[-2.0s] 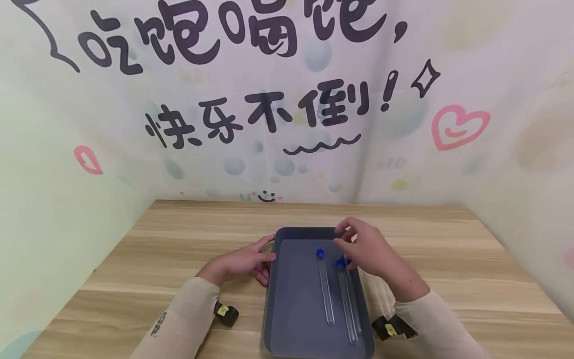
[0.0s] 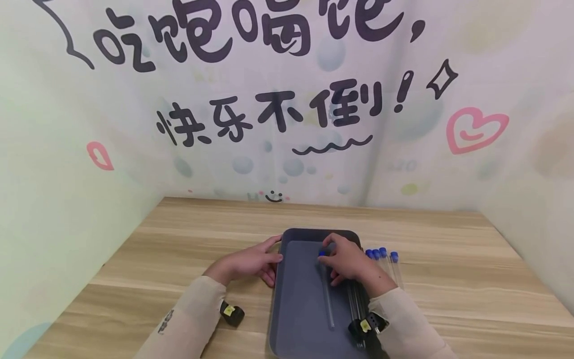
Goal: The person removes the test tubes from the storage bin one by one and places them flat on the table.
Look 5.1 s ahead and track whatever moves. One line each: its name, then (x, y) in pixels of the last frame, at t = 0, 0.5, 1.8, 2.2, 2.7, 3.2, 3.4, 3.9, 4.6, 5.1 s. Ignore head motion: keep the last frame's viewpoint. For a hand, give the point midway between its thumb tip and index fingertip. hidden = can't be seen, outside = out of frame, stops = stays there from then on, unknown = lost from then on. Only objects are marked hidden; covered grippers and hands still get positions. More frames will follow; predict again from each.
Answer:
clear test tube with blue cap: (326, 289) (327, 289) (323, 290) (331, 279) (351, 275) (376, 272) (388, 276) (403, 280) (414, 284) (413, 287)
right hand: (319, 253) (318, 258) (314, 255) (321, 245) (340, 239) (363, 235) (374, 238) (390, 244) (402, 251) (402, 255)

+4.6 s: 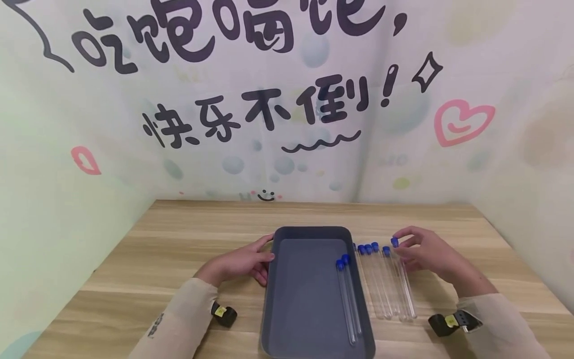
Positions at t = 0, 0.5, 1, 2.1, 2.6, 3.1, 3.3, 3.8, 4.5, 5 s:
right hand: (393, 245) (393, 250) (392, 253) (394, 249) (391, 245) (382, 244) (379, 245) (370, 245) (367, 244) (344, 243)

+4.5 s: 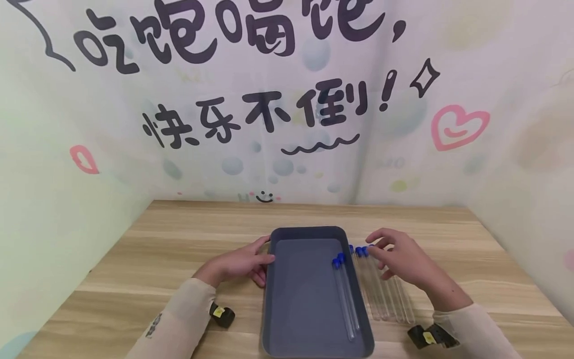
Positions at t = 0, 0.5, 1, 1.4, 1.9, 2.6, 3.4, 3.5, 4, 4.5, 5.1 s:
clear test tube with blue cap: (344, 301) (344, 301) (344, 301) (344, 301) (344, 301) (343, 301) (329, 300) stops
right hand: (365, 245) (342, 244) (320, 240) (316, 240) (319, 245) (321, 239) (316, 242) (316, 243) (310, 247) (308, 260) (308, 264)

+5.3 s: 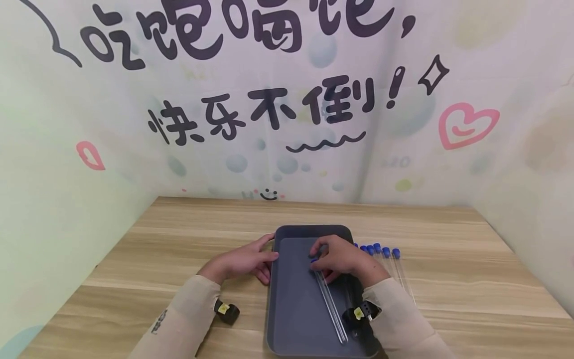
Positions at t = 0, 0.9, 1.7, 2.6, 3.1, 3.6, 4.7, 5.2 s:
clear test tube with blue cap: (329, 299) (322, 300) (331, 287) (388, 281) (405, 278) (416, 282) (415, 286) (413, 288)
right hand: (310, 262) (305, 257) (314, 243) (374, 239) (391, 238) (402, 243) (403, 254) (403, 253)

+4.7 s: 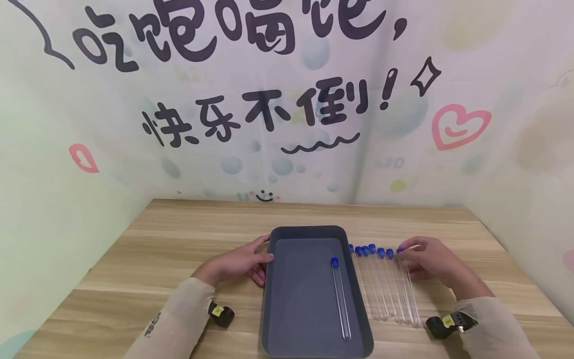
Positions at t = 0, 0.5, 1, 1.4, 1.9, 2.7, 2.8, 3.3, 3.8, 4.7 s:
clear test tube with blue cap: (342, 298) (342, 298) (342, 298) (342, 298) (342, 298) (340, 299) (338, 299) (333, 298) (308, 298) (309, 298)
right hand: (397, 254) (398, 253) (391, 242) (367, 241) (336, 249) (321, 258) (318, 257) (311, 260) (305, 254) (297, 265)

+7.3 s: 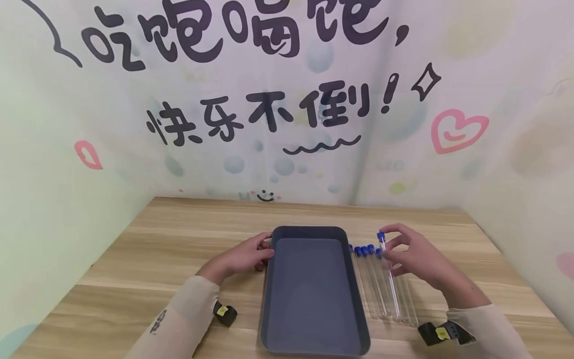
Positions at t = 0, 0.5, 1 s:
clear test tube with blue cap: (390, 275) (408, 280) (415, 281)
right hand: (378, 241) (398, 244) (406, 250)

